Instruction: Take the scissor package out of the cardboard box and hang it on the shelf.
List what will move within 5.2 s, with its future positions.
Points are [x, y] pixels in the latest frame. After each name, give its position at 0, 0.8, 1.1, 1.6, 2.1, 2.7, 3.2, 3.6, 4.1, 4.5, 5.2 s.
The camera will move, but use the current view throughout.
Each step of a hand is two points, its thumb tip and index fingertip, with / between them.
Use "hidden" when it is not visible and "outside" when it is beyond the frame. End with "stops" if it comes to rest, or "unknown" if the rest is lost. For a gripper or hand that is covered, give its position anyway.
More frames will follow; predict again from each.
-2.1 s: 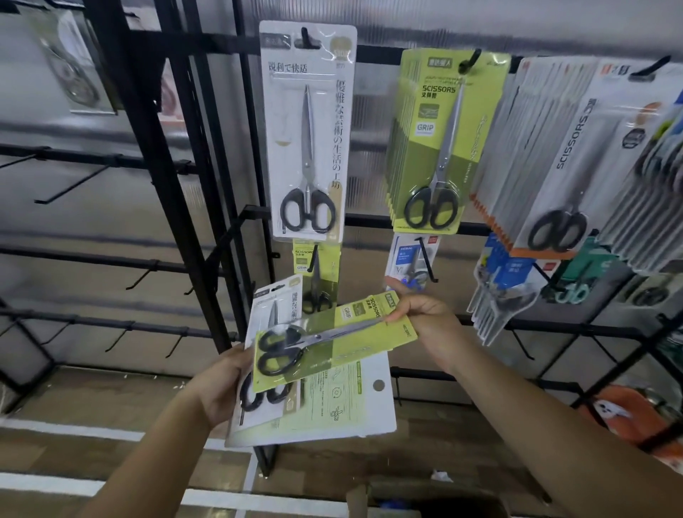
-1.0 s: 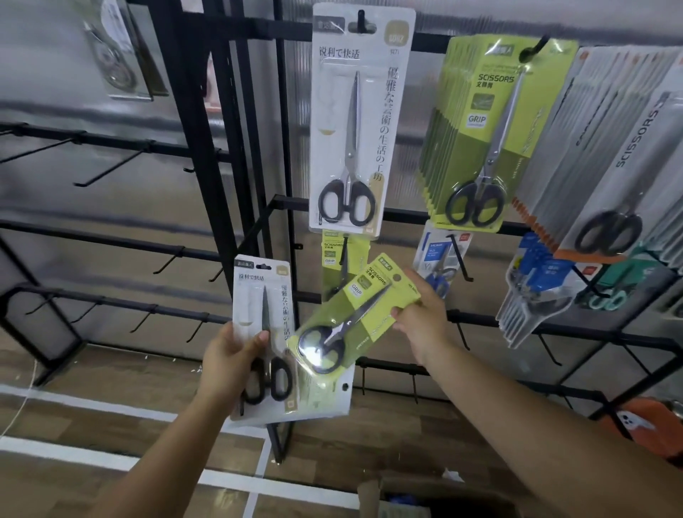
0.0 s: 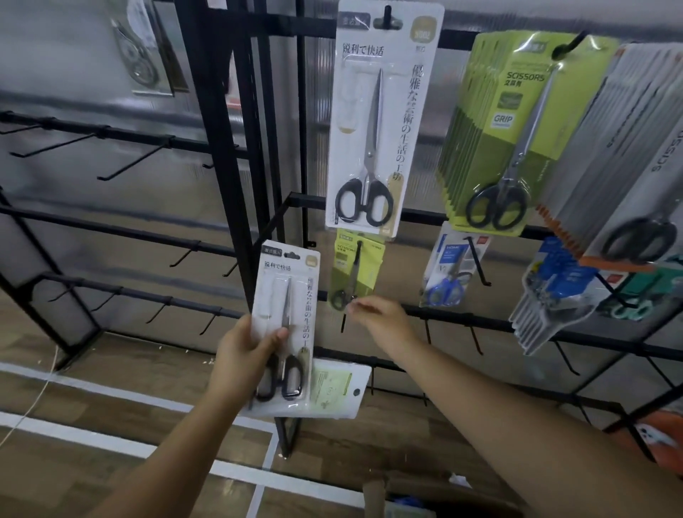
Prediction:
white scissors package: [285, 326] [390, 272] [434, 225] [388, 136] [387, 138] [382, 140] [374, 129] stops
green scissors package: [329, 389] [437, 350] [474, 326] [370, 283] [347, 295] [332, 302] [318, 272] [362, 251] [373, 334] [347, 325] [342, 310]
left hand: [287, 329]/[278, 318] [385, 282]/[382, 268] [425, 241]/[421, 222] [315, 197]/[319, 205] [288, 214]/[289, 217] [273, 224]/[275, 226] [237, 236]/[249, 252] [331, 283]/[352, 255] [370, 377]/[360, 317] [348, 359]/[325, 319] [351, 330]/[299, 294]
right hand: [345, 308]/[345, 303] [409, 291]/[408, 276] [453, 251]/[451, 233] [408, 161]/[411, 140] [415, 144]/[443, 82] [404, 170]/[427, 111] [380, 249]/[378, 232] [431, 201]/[426, 196] [409, 273]/[389, 245] [441, 300]/[400, 261] [469, 325]/[444, 293]

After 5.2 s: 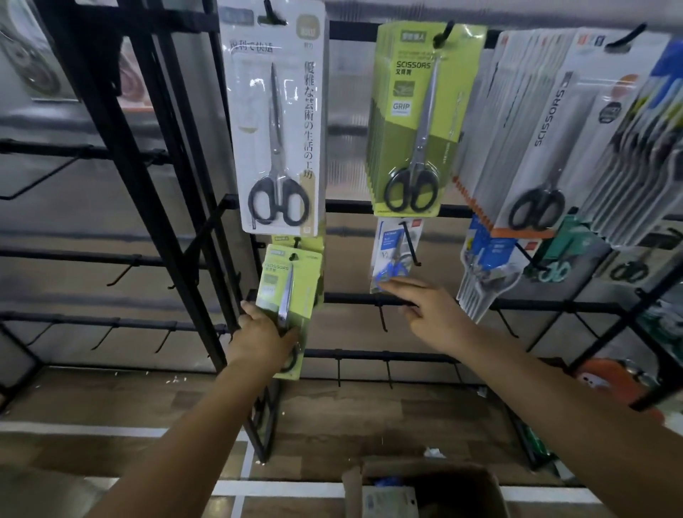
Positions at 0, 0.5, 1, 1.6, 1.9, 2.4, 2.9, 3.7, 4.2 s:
green scissors package: [287, 308] [294, 274] stops
left hand: [296, 325]/[240, 297] [388, 327]/[361, 282] [536, 517]/[497, 454] outside outside outside outside [671, 402]/outside outside
right hand: [403, 305]/[378, 278] [465, 338]/[445, 303] [616, 501]/[581, 456] outside outside outside outside outside outside

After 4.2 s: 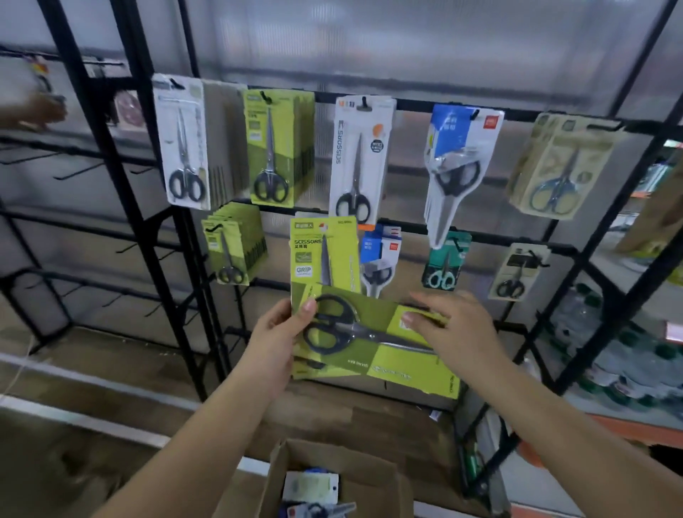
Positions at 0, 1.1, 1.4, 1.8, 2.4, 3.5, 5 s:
green scissors package: [379, 342] [207, 269] [200, 262] [207, 266] hidden hidden hidden
green scissors package: [324, 272] [159, 255] [158, 272] [162, 262] [194, 263] [221, 254] [221, 254]
left hand: [316, 302]/[324, 298] [164, 279]/[168, 270] [149, 287]/[146, 274] [151, 275]/[152, 263] [176, 273]/[177, 262] [232, 325]/[243, 302] outside/[309, 499]
right hand: [402, 310]/[403, 285] [220, 264]/[253, 253] [214, 251]/[245, 217] [216, 252]/[239, 225] [189, 257]/[210, 218] [258, 333]/[271, 309] outside/[340, 513]

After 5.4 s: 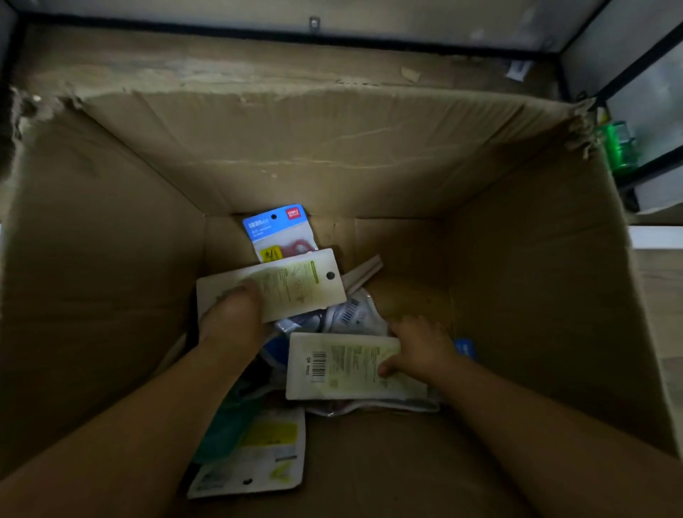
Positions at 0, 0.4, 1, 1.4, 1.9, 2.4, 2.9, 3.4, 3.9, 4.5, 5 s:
green scissors package: [352, 367] [339, 369] [324, 377] [326, 382] hidden hidden hidden hidden hidden hidden hidden
green scissors package with white back: [272, 288] [278, 256] [261, 252] [270, 275] stops
blue and white scissors package: [354, 314] [354, 314] [336, 325] [331, 326] hidden hidden hidden hidden hidden hidden hidden
blue and white scissors package: [307, 318] [307, 318] [307, 318] [290, 325] hidden hidden hidden hidden hidden hidden hidden
left hand: [264, 314]/[252, 293] [278, 287]/[248, 291] [267, 298]/[274, 296] [280, 319]/[276, 310] unknown
right hand: [376, 368]/[386, 335] [371, 363]/[378, 327] [357, 368]/[354, 343] [355, 377]/[354, 349] unknown

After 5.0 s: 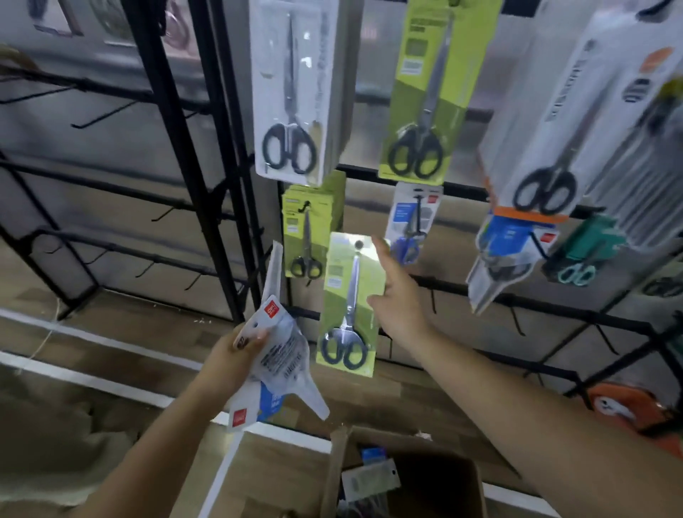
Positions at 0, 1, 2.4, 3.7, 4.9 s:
green scissors package: [351, 304] [302, 239] stops
blue and white scissors package: [284, 358] [276, 295] [524, 282] [643, 256] [643, 256]
blue and white scissors package: [256, 397] [275, 342] [451, 304] [461, 329] [531, 312]
left hand: [268, 328]/[276, 330] [295, 286]/[304, 296] [452, 294]/[470, 291] [480, 328]/[478, 321] [524, 272]/[515, 253]
right hand: [375, 301]/[373, 237] [318, 318]/[327, 314] [499, 296]/[529, 258] [543, 310]/[549, 259] [564, 300]/[573, 251]

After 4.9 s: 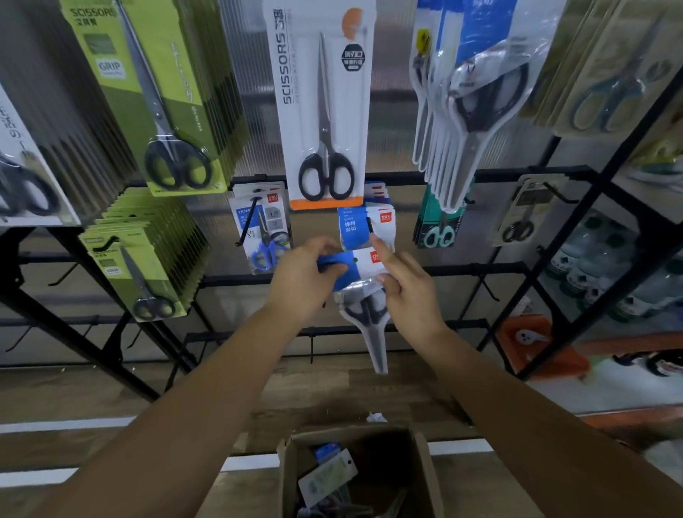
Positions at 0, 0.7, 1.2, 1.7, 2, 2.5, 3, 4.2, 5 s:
blue and white scissors package: [363, 297] [375, 277] [369, 252] stops
blue scissors package with yellow label: hidden hidden outside outside outside outside outside [455, 450] [438, 516]
left hand: [341, 261]/[334, 242] [329, 284]/[328, 265] [341, 318]/[335, 294] [309, 453]/[309, 427] outside/[293, 509] outside [308, 511]/[307, 509] [289, 453]/[319, 491] [363, 448]/[356, 450]
right hand: [389, 277]/[377, 229] [399, 258]/[391, 216] [391, 292]/[380, 259] [386, 449]/[372, 421] outside/[389, 510] outside outside/[382, 504] [458, 498]/[443, 462] [439, 466]/[469, 383]

